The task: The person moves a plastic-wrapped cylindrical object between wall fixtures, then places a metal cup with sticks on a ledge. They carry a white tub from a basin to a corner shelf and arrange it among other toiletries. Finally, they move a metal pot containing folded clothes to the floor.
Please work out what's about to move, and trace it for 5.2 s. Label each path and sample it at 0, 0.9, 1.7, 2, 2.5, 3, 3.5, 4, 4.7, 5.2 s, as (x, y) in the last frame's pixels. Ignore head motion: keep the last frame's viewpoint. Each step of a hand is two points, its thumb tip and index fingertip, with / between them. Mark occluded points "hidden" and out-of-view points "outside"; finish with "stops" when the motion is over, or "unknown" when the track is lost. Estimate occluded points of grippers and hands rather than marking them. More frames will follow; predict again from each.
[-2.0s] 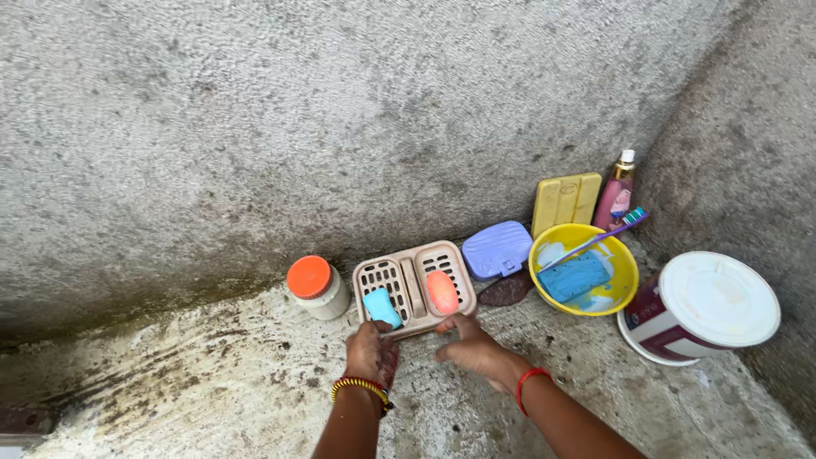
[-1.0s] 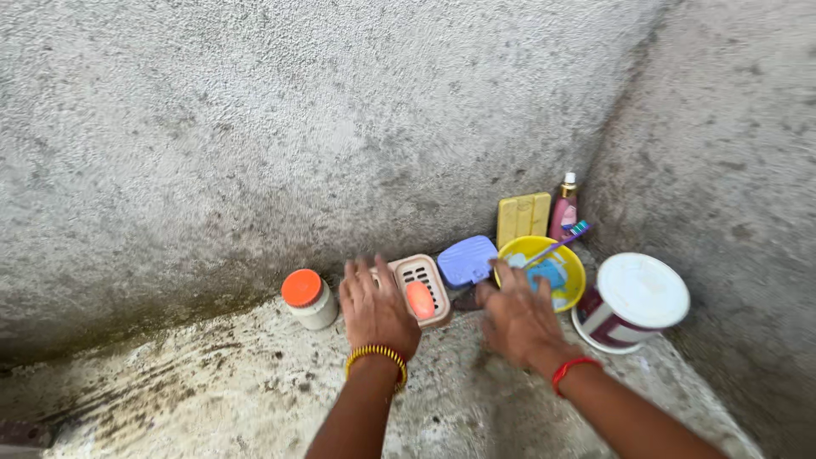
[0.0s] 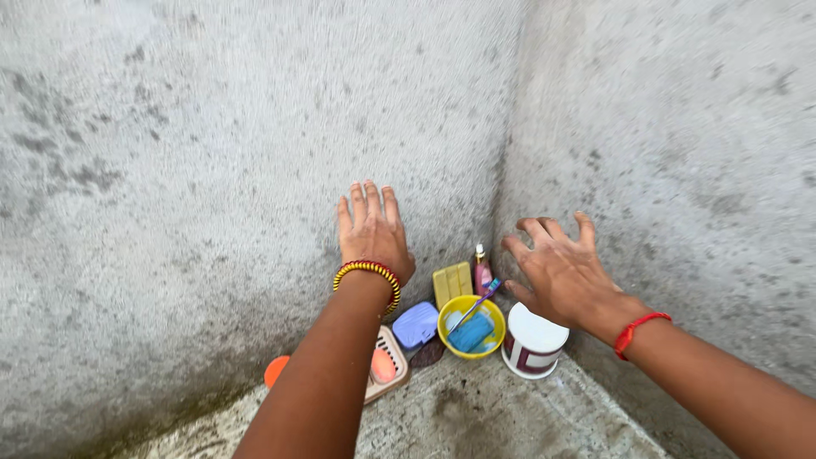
left hand: (405, 251)/(381, 184) (656, 109)/outside unknown
right hand: (512, 286)/(506, 241) (803, 166)/outside unknown

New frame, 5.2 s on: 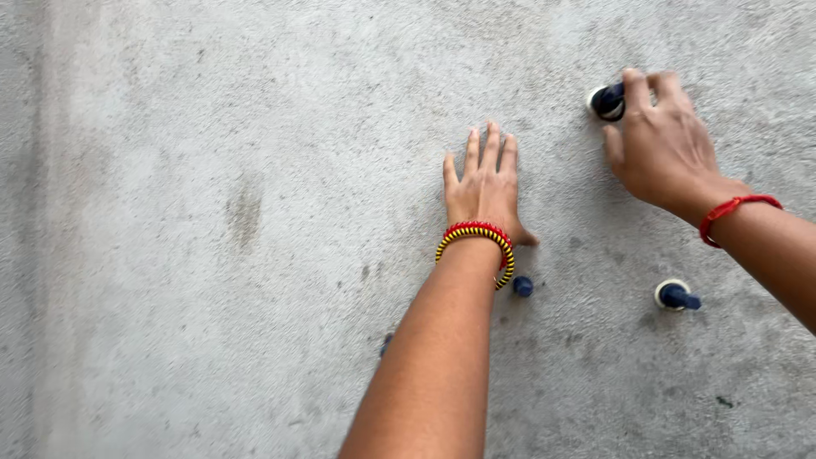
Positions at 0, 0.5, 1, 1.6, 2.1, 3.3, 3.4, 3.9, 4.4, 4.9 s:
left hand: (536, 250)/(508, 132) (539, 248)/(514, 138) (524, 212)/(513, 129) (534, 250)/(508, 144) (568, 291)/(584, 247) (607, 326)/(676, 268) (605, 322)/(676, 268) (601, 316)/(679, 266) (609, 313)/(678, 266) (677, 300)/(667, 266)
right hand: (610, 130)/(633, 73) (597, 87)/(630, 121) (606, 103)/(621, 76) (593, 88)/(625, 87) (615, 283)/(677, 297) (663, 299)/(691, 292) (666, 299)/(696, 298) (667, 293)/(694, 311) (664, 287)/(685, 311) (679, 322)/(702, 298)

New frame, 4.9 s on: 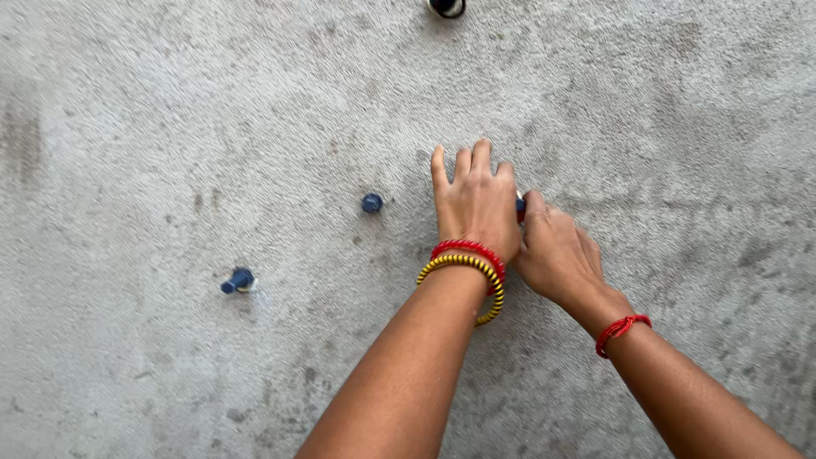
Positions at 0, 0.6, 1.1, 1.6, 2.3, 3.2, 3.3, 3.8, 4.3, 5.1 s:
left hand: (507, 208)/(501, 177) (667, 319)/(679, 257) (775, 422)/(784, 366) (788, 424)/(793, 376) (774, 429)/(785, 380) (691, 402)/(708, 367) (682, 408)/(699, 369) (572, 412)/(592, 386) outside/(376, 458) outside
right hand: (510, 228)/(531, 205) (686, 310)/(701, 310) outside outside outside outside (815, 452)/outside (660, 407)/(679, 417) (477, 437)/(501, 449) outside

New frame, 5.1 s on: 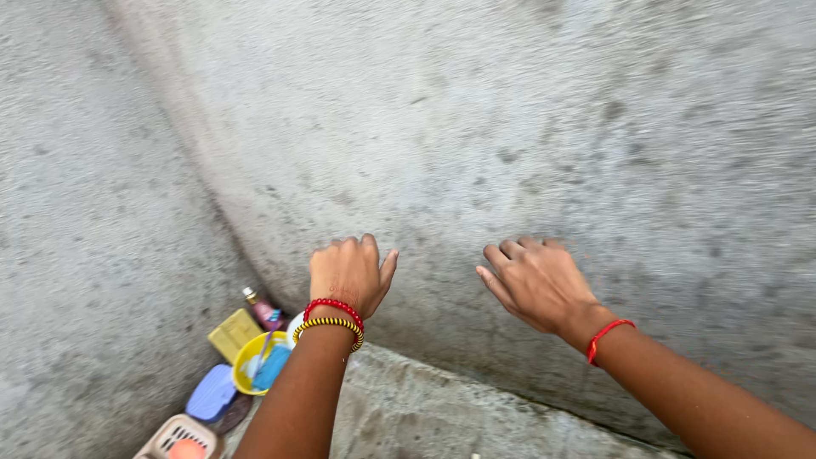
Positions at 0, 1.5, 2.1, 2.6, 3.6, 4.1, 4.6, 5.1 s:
left hand: (395, 252)/(364, 261) (173, 328)/(137, 326) (112, 357)/(60, 366) (77, 419)/(14, 444) outside unknown
right hand: (480, 271)/(502, 267) (286, 297)/(299, 275) (248, 314)/(253, 288) (220, 327)/(228, 304) outside/(58, 451) outside outside unknown

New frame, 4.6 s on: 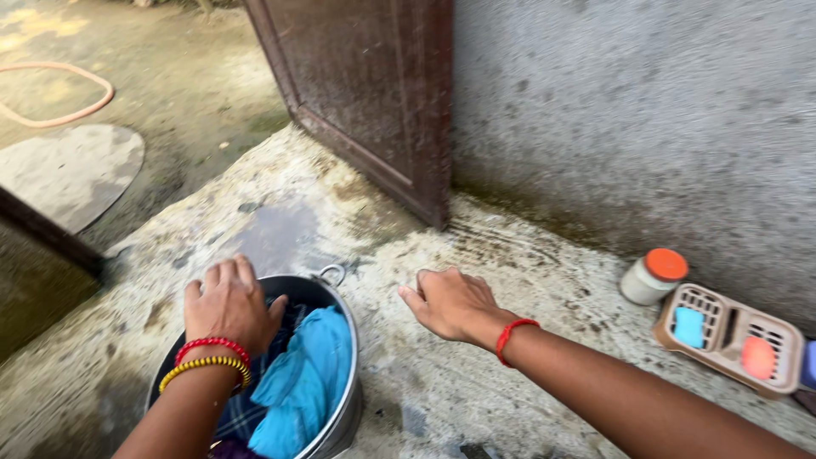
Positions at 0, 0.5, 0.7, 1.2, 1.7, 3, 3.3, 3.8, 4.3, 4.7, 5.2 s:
metal bucket with clothes: (265, 370) (266, 381) (267, 381) (277, 386) (345, 367) (570, 261) (561, 245) (568, 250) (564, 236) stops
left hand: (284, 300)/(235, 255) (186, 390)/(162, 392) (184, 408)/(162, 403) (178, 403)/(164, 396) (248, 354)/(236, 341) (479, 216)/(476, 222) (483, 244)/(463, 216) (480, 239)/(475, 241) (479, 221)/(468, 206) (495, 238)/(455, 209) (489, 240)/(483, 245)
right hand: (402, 292)/(428, 303) (323, 305)/(350, 301) (335, 302)/(351, 308) (360, 312)/(373, 311) (429, 311)/(436, 316) (652, 255)/(662, 264) (648, 246)/(657, 256) (651, 258)/(639, 261) (643, 259)/(635, 269) (643, 245)/(694, 200) (646, 259)/(668, 215)

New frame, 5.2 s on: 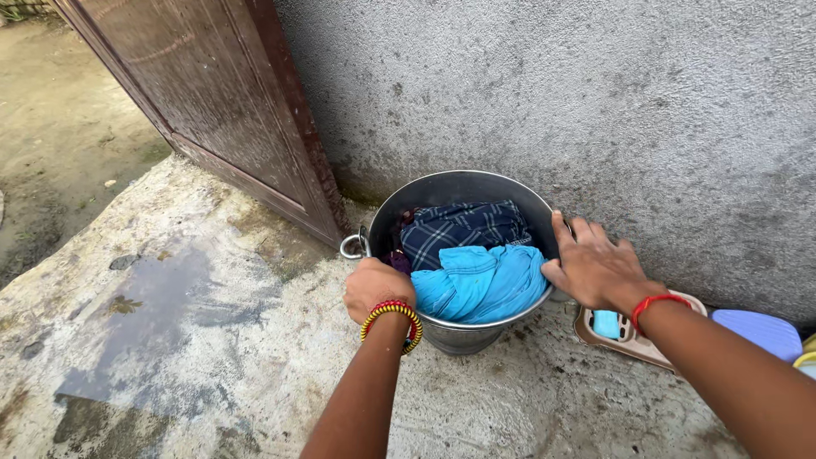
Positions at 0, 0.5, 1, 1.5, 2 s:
left hand: (383, 273)/(379, 279) (392, 252)/(377, 263) (390, 266)/(356, 253) (433, 225)/(389, 170) (531, 160)/(468, 98)
right hand: (548, 267)/(563, 215) (544, 265)/(564, 215) (550, 266)/(558, 215) (679, 239)/(691, 202) outside

